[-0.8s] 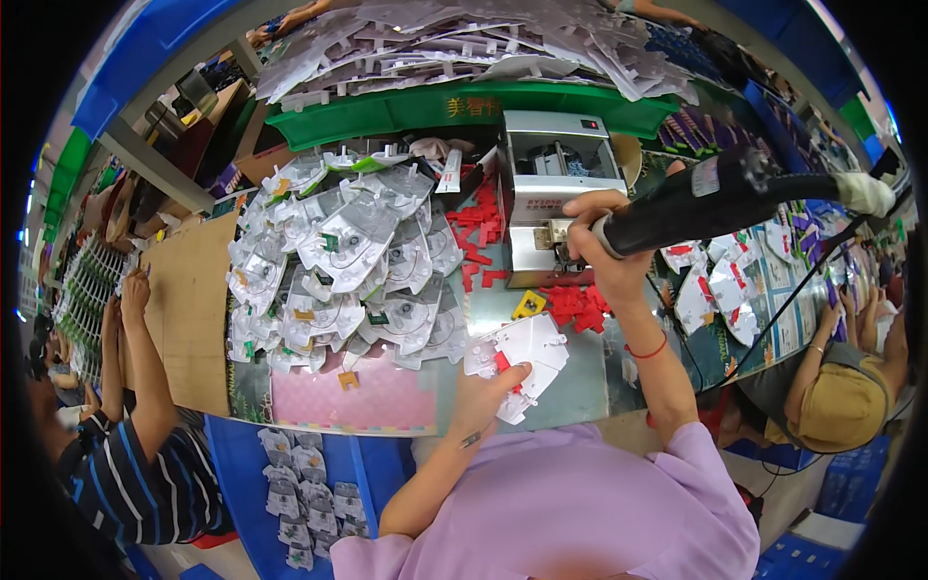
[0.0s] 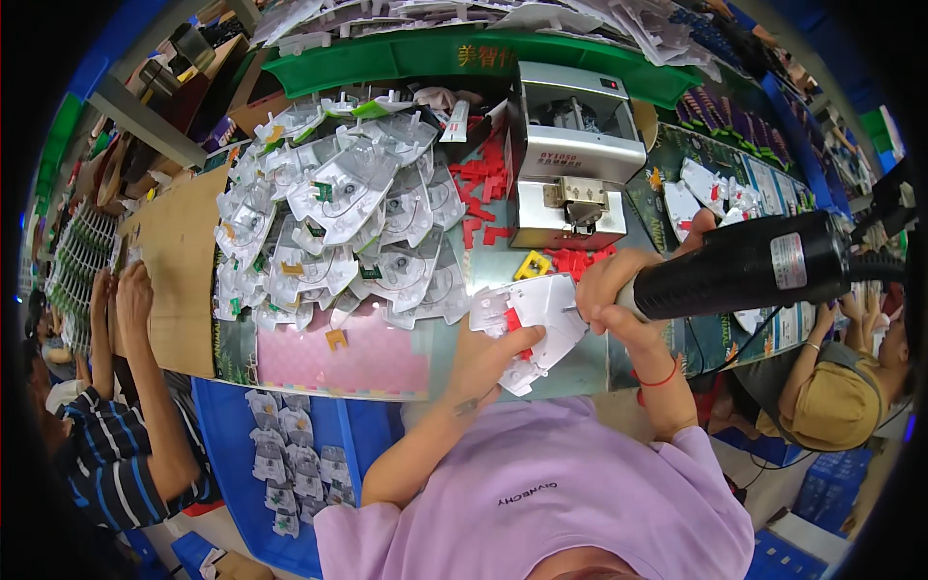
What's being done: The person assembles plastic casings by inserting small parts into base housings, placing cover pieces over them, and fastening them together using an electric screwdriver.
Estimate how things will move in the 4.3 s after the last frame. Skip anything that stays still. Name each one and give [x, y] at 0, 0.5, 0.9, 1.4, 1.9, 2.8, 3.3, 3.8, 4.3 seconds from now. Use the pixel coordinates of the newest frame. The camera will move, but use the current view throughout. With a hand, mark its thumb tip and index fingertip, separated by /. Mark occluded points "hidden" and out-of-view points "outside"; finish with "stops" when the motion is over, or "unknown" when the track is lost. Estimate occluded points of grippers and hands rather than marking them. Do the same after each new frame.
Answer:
black electric screwdriver: [725, 270] [752, 333] [761, 254] [693, 167] [718, 265] [712, 198] [730, 260] [717, 341] [740, 290]
white plastic casing with red insert: [531, 328] [539, 335] [535, 321] [548, 333] [556, 348] [537, 326] [531, 314] [538, 326] [516, 328]
left hand: [540, 333]/[527, 302] [549, 342]/[537, 304] [545, 329]/[533, 298] [555, 344]/[547, 307] [567, 356]/[565, 318] [548, 335]/[535, 306] [542, 318]/[529, 290] [552, 331]/[542, 299] [529, 346]/[515, 295]
right hand: [597, 316]/[599, 303] [616, 371]/[630, 342] [620, 245]/[628, 238] [591, 213]/[599, 211] [595, 321]/[598, 304] [594, 203]/[607, 201] [619, 328]/[617, 318] [583, 389]/[591, 372] [668, 317]/[668, 301]

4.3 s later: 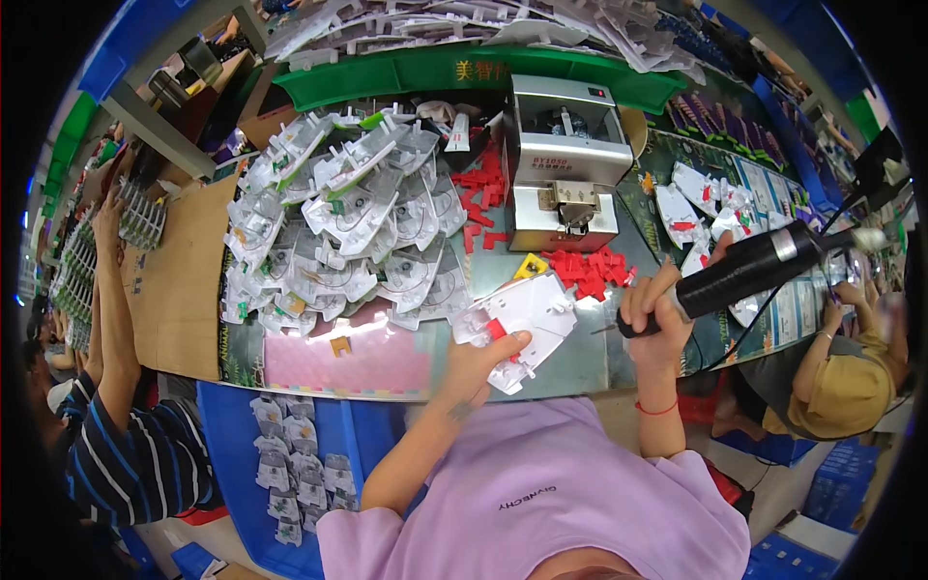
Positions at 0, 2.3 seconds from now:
black electric screwdriver: [729, 277] [691, 239]
left hand: [530, 342]/[515, 296] [554, 419]/[559, 384]

